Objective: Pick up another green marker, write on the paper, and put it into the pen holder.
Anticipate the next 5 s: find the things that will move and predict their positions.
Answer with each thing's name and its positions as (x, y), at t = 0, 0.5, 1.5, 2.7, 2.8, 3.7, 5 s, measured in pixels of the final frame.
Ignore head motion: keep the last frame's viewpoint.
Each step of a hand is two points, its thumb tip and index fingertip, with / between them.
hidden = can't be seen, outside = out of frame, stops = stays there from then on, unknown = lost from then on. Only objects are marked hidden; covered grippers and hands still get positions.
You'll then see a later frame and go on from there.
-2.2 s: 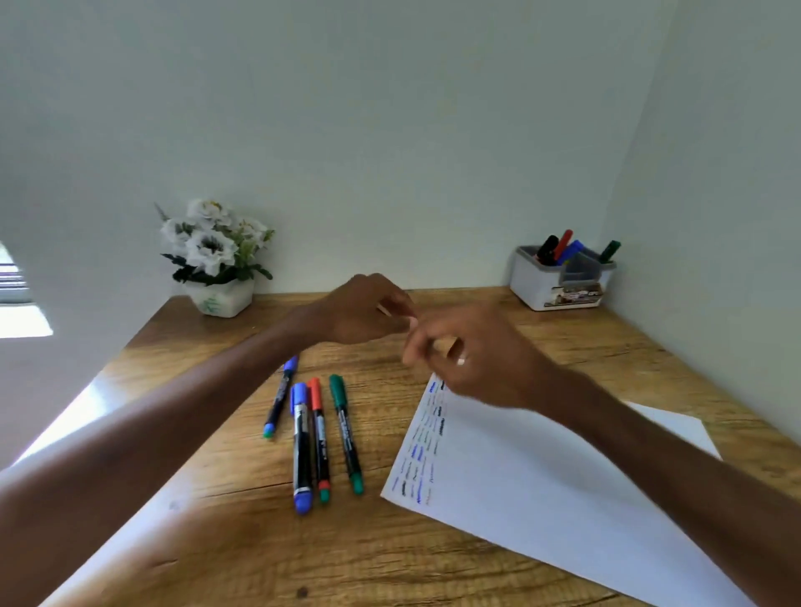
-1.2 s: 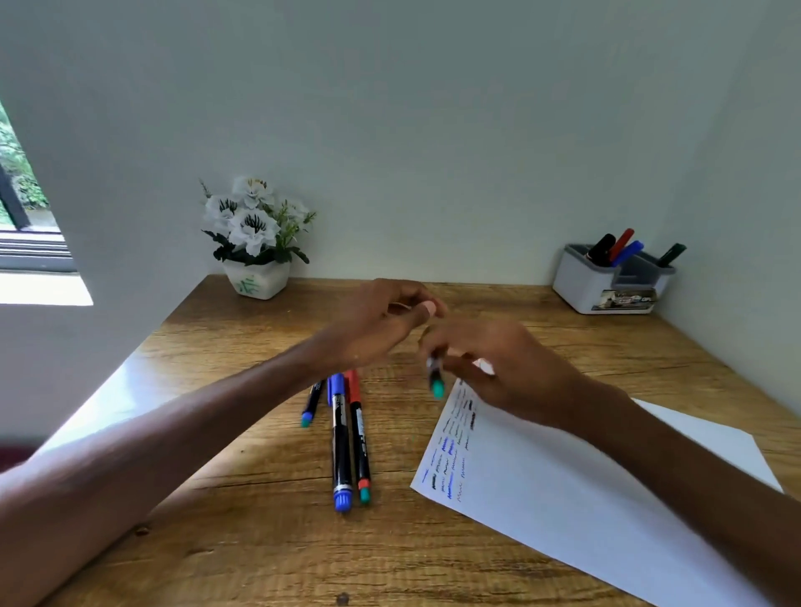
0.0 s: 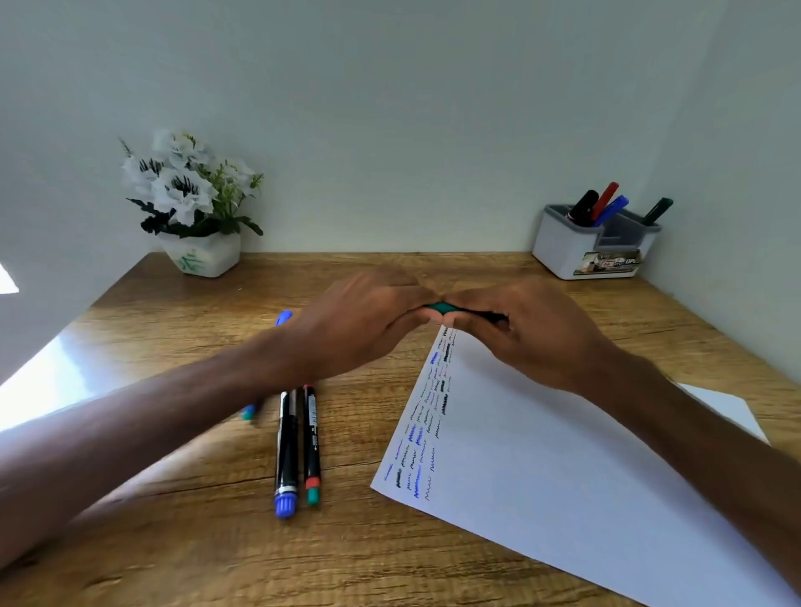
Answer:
thin green marker: (471, 313) (505, 279) (521, 326) (523, 328) (523, 326) (522, 322) (522, 290)
green marker cap: (438, 307) (445, 290) (434, 300) (435, 308) (436, 307) (438, 309) (445, 306)
left hand: (439, 308)/(434, 303) (437, 295)/(427, 320) (430, 304)/(417, 330) (428, 312)/(424, 336) (427, 312)/(423, 335) (433, 313)/(429, 333) (435, 315)/(449, 306)
right hand: (446, 308)/(433, 298) (500, 286)/(480, 255) (467, 354)/(470, 360) (468, 351)/(472, 359) (467, 350)/(471, 358) (469, 344)/(472, 353) (478, 296)/(476, 297)

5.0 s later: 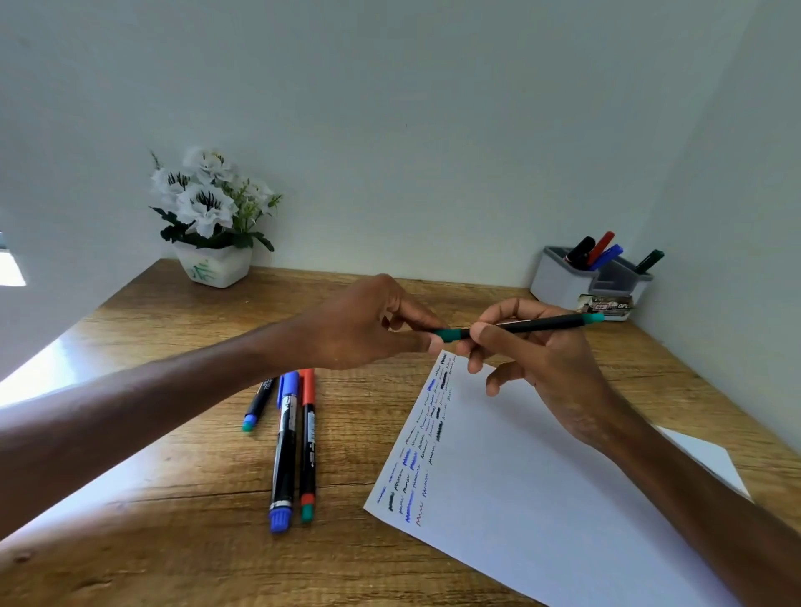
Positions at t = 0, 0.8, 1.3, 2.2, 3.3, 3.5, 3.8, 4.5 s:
thin green marker: (521, 327) (522, 317) (507, 309) (691, 215) (673, 251) (666, 253) stops
green marker cap: (447, 335) (464, 306) (476, 286) (714, 186) (676, 245) stops
left hand: (436, 343)/(450, 335) (461, 317)/(450, 343) (491, 299)/(485, 297) (499, 383)/(501, 362) (497, 384)/(502, 363) (497, 384)/(502, 362) (497, 383)/(501, 360) (356, 315)/(366, 317)
right hand: (479, 328)/(476, 330) (475, 327)/(472, 316) (485, 321)/(480, 301) (688, 204)/(706, 173) (671, 263)/(676, 226) (675, 259)/(690, 214) (647, 239)/(641, 210) (381, 320)/(373, 314)

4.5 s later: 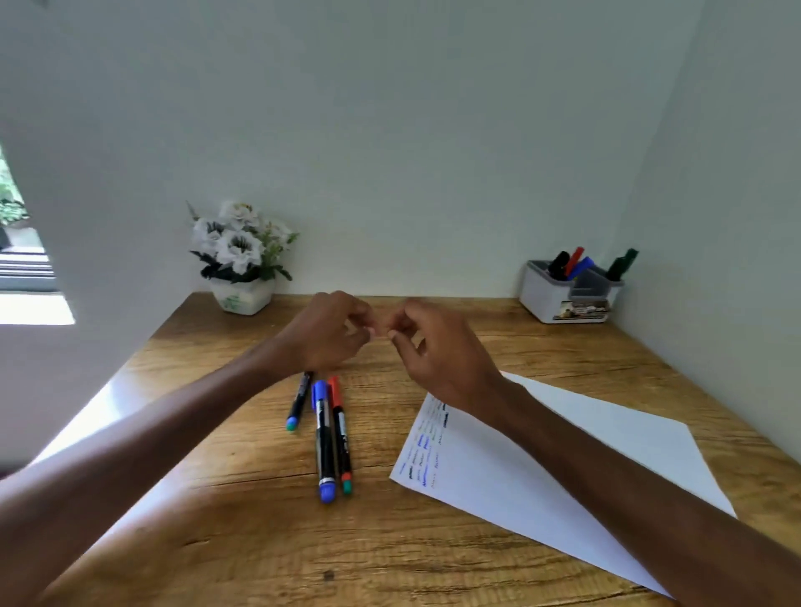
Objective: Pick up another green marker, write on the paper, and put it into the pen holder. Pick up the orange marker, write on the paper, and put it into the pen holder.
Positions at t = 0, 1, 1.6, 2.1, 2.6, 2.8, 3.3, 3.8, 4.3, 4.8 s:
thin orange marker: (340, 434) (416, 325) (435, 349) (439, 354) (457, 358) (464, 347) (462, 337) (466, 363) (469, 343) (508, 345)
orange marker cap: (335, 392) (402, 343) (402, 347) (408, 353) (430, 352) (442, 339) (435, 329) (433, 356) (403, 347) (416, 358)
white sheet of paper: (561, 463) (561, 463) (561, 463) (561, 463) (561, 463) (561, 463) (559, 472) (539, 477) stops
left hand: (369, 331)/(378, 332) (385, 340)/(408, 325) (396, 355)/(401, 334) (411, 362)/(413, 341) (394, 333)/(396, 334) (465, 414)/(464, 391) (458, 461)/(473, 408) (427, 379)/(428, 342) (402, 353)/(399, 346) (435, 402)/(417, 386)
right hand: (392, 334)/(385, 329) (413, 340)/(403, 327) (445, 350)/(439, 340) (428, 360)/(415, 348) (439, 361)/(440, 364) (450, 348)/(447, 351) (445, 338)/(440, 348) (440, 360)/(436, 369) (481, 334)/(466, 341) (474, 328)/(461, 343)

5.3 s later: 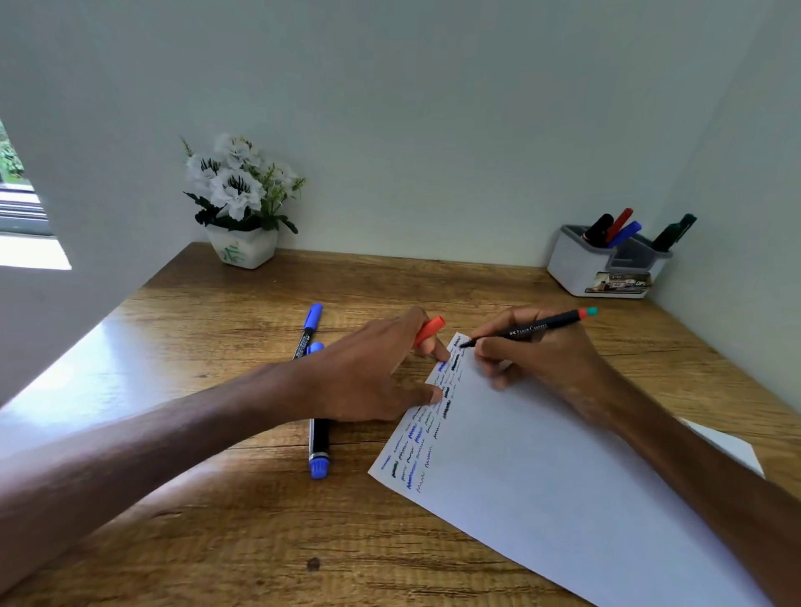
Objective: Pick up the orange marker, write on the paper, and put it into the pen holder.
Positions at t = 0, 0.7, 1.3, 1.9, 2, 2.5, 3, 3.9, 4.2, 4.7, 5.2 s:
thin orange marker: (531, 328) (530, 332) (529, 330) (530, 327) (530, 327) (529, 324) (533, 305) (498, 314) (490, 326) (500, 302) (537, 310)
orange marker cap: (429, 329) (428, 330) (429, 331) (428, 332) (428, 331) (428, 332) (421, 317) (421, 328) (433, 337) (449, 318) (529, 256)
left hand: (448, 387)/(432, 352) (446, 389)/(430, 353) (444, 389)/(428, 356) (444, 389)/(429, 354) (443, 390)/(428, 355) (442, 389)/(428, 356) (436, 323)/(435, 344) (440, 337)/(459, 325) (452, 345)/(463, 353) (468, 328)/(475, 336) (538, 283)/(524, 279)
right hand: (480, 347)/(477, 341) (479, 350)/(482, 357) (482, 348)/(481, 353) (482, 346)/(483, 351) (482, 345)/(483, 350) (483, 343)/(484, 348) (492, 304)/(473, 304) (483, 314)/(480, 312) (468, 335)/(466, 328) (510, 285)/(483, 298) (526, 319)/(517, 297)

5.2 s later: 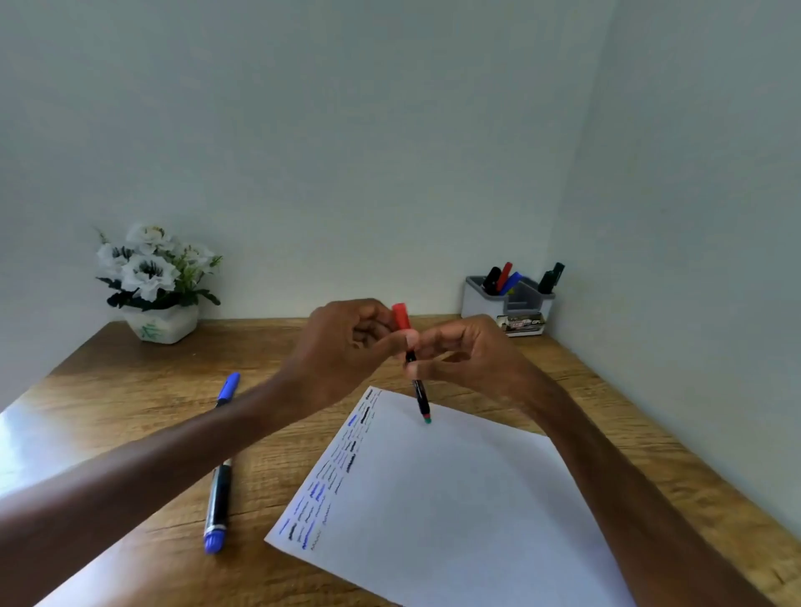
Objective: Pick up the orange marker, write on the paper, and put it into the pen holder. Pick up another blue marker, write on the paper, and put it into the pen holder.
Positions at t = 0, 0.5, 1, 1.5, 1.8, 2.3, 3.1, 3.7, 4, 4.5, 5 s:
thin orange marker: (413, 363) (544, 272) (543, 254) (544, 278) stops
orange marker cap: (402, 318) (562, 249) (551, 231) (549, 270) (546, 274) (542, 280) stops
thick blue marker: (220, 491) (220, 491) (220, 491) (220, 491) (220, 491) (220, 491) (271, 461) (348, 373) (351, 381) (366, 369) (410, 331)
blue marker cap: hidden hidden hidden hidden hidden hidden (241, 419) (326, 369) (329, 379) (318, 375) (311, 381)
left hand: (416, 339)/(407, 336) (458, 372)/(448, 353) (463, 372)/(453, 350) (463, 371)/(453, 349) (462, 371)/(453, 350) (382, 361)/(383, 366) (249, 369)/(265, 364) (322, 389)/(334, 333) (309, 399)/(332, 338) (311, 383)/(325, 341) (319, 390)/(305, 405)
right hand: (413, 370)/(407, 351) (539, 272)/(569, 224) (549, 239)/(548, 220) (546, 260)/(544, 263) (526, 255)/(520, 255) (386, 325)/(381, 329) (240, 440)/(252, 410) (316, 378)/(307, 389) (318, 387)/(308, 379) (375, 354)/(354, 365) (377, 334)/(368, 323)

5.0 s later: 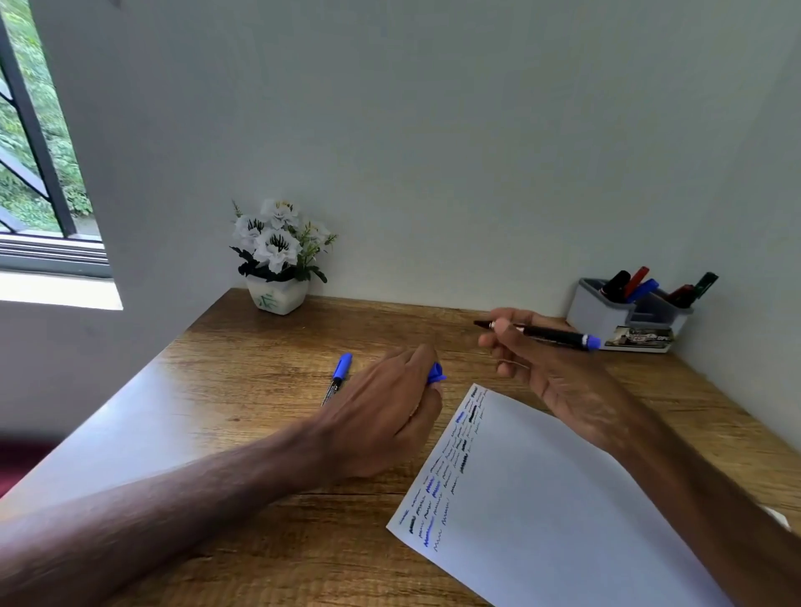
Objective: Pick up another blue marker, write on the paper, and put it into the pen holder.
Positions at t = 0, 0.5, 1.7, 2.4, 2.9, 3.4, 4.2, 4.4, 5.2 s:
thick blue marker: (541, 333) (531, 362) (548, 370) (546, 370) (544, 368) (544, 366) (546, 360) (562, 353) (517, 345)
blue marker cap: (434, 373) (449, 401) (450, 401) (450, 401) (449, 402) (449, 403) (449, 402) (449, 402) (428, 369)
left hand: (441, 383)/(425, 396) (466, 437)/(454, 415) (464, 437)/(457, 411) (464, 439)/(447, 419) (466, 438)/(449, 418) (464, 438)/(448, 418) (466, 436)/(448, 417) (465, 437)/(451, 415) (420, 358)/(409, 392)
right hand: (503, 332)/(488, 318) (495, 368)/(488, 359) (502, 389)/(510, 398) (499, 387)/(506, 397) (500, 385)/(506, 395) (501, 382)/(508, 391) (503, 376)/(508, 385) (513, 365)/(519, 373) (509, 339)/(485, 333)

